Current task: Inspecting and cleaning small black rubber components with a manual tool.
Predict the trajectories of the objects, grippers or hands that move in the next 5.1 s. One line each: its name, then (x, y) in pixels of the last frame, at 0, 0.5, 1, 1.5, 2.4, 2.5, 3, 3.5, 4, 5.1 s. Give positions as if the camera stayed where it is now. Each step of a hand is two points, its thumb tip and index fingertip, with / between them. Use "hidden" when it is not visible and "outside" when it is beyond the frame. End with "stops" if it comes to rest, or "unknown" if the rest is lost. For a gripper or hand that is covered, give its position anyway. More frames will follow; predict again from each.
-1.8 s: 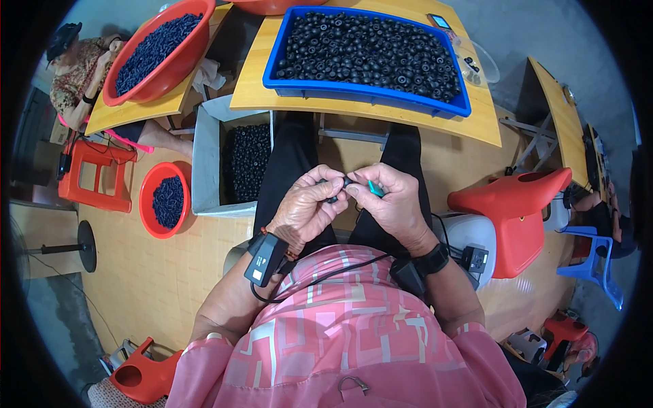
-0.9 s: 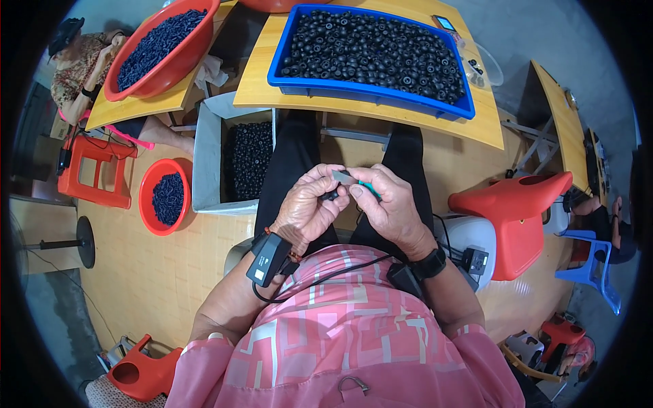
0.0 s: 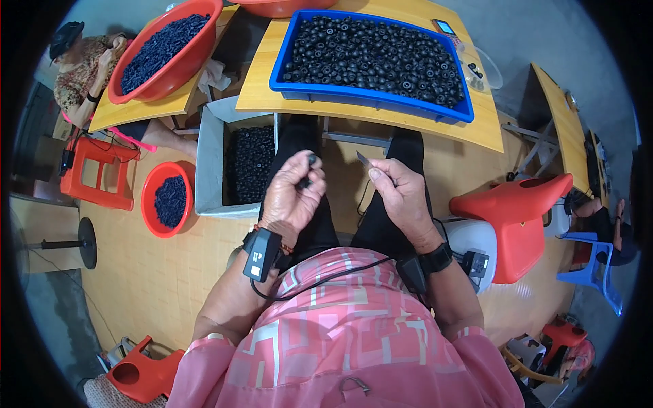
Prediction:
small knife with teal handle: (371, 166) (372, 181) (359, 195) (371, 189) (376, 185) (376, 185) (364, 180) (353, 185) (350, 184) (373, 184)
handful of black rubber caps: (303, 183) (304, 174) (326, 189) (334, 201) (335, 204) (335, 205) (330, 198) (330, 198) (328, 198) (334, 203)
left hand: (301, 160)/(307, 153) (285, 152)/(310, 143) (317, 164)/(346, 157) (341, 180)/(347, 180) (340, 182)/(344, 182) (341, 183)/(345, 183) (334, 178)/(341, 174) (333, 181)/(339, 174) (332, 179)/(338, 174) (341, 183)/(348, 182)
right hand: (373, 175)/(371, 167) (360, 187)/(362, 173) (347, 200)/(351, 185) (354, 191)/(361, 181) (360, 185)/(361, 187) (360, 184)/(361, 187) (364, 184)/(361, 177) (355, 191)/(356, 179) stops

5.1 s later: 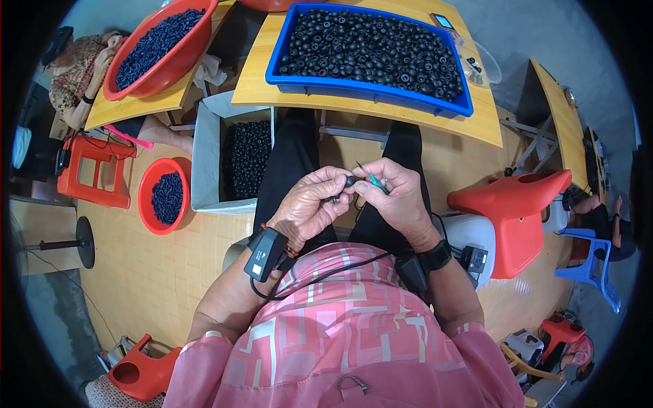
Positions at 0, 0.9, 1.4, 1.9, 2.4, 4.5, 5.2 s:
small knife with teal handle: (371, 178) (379, 166) (354, 182) (349, 181) (369, 177) stops
left hand: (339, 177)/(345, 176) (336, 178)/(343, 175) (329, 175)/(336, 168) (329, 174)/(335, 169) (331, 172)/(337, 170) (324, 167)/(340, 168) (336, 176)/(343, 176)
right hand: (356, 185)/(358, 175) (371, 173)/(367, 169) (354, 187)/(354, 177) stops

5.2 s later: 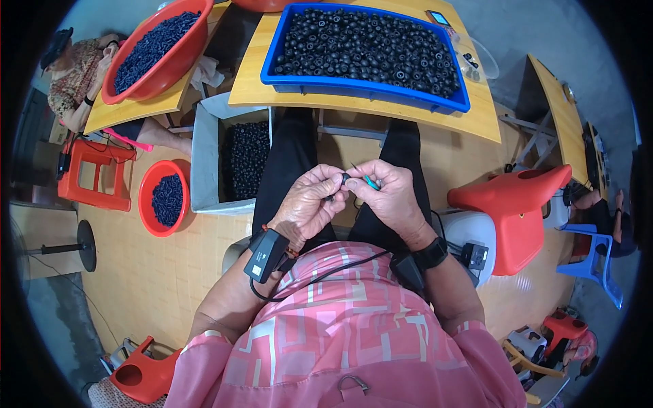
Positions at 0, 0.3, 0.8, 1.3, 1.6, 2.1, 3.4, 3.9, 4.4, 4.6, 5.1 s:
small knife with teal handle: (367, 180) (370, 178) (368, 182) (375, 181) (371, 181) (373, 181) (374, 175) (353, 179) (347, 180) (348, 178) (365, 183)

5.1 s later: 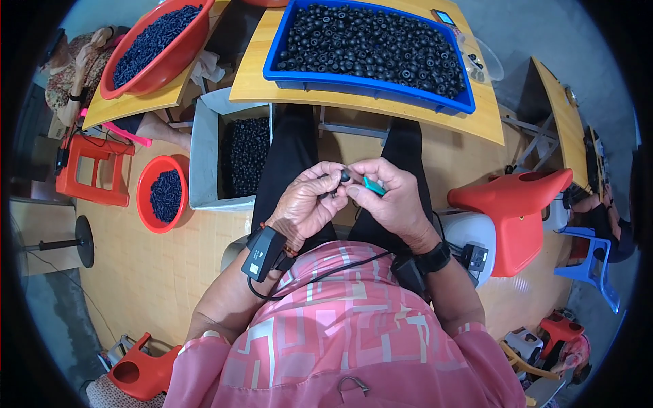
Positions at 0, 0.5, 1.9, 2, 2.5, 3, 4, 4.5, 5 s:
small knife with teal handle: (367, 183) (364, 192) (375, 178) (368, 169) (351, 182) (349, 180) (366, 177) (374, 166) (375, 170)
handful of black rubber caps: (326, 194) (328, 195) (328, 196) (327, 193) (323, 190) (322, 190) (323, 177) (320, 186) (293, 163)
small black rubber cap: (345, 175) (348, 177) (349, 180) (346, 178) (340, 173) (340, 173) (347, 177) (334, 168) hidden
left hand: (334, 173)/(341, 167) (337, 177)/(337, 175) (336, 178)/(341, 172) (333, 175)/(339, 168) (326, 173)/(333, 165) (326, 173)/(333, 165) (336, 174)/(337, 169) (319, 165)/(323, 159) (278, 141)/(300, 132)
right hand: (351, 188)/(355, 169) (353, 192)/(358, 182) (357, 187)/(358, 172) (361, 180)/(361, 166) (354, 189)/(353, 174) (355, 188)/(353, 172) (352, 184)/(352, 171) (360, 173)/(358, 177) (359, 174)/(359, 173)

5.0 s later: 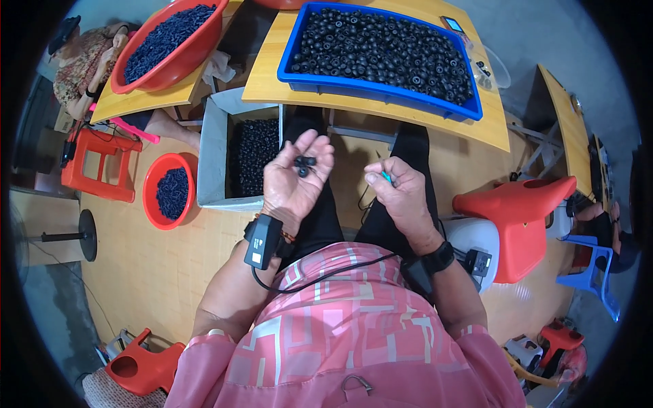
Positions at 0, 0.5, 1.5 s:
small knife with teal handle: (385, 173) (365, 191) (381, 182)
handful of black rubber caps: (304, 164) (340, 190) hidden
left hand: (290, 142)/(311, 134) (332, 161)/(361, 157) (345, 176)/(351, 166)
right hand: (368, 177)/(368, 176) (356, 192)/(358, 177) (362, 184)/(362, 169)

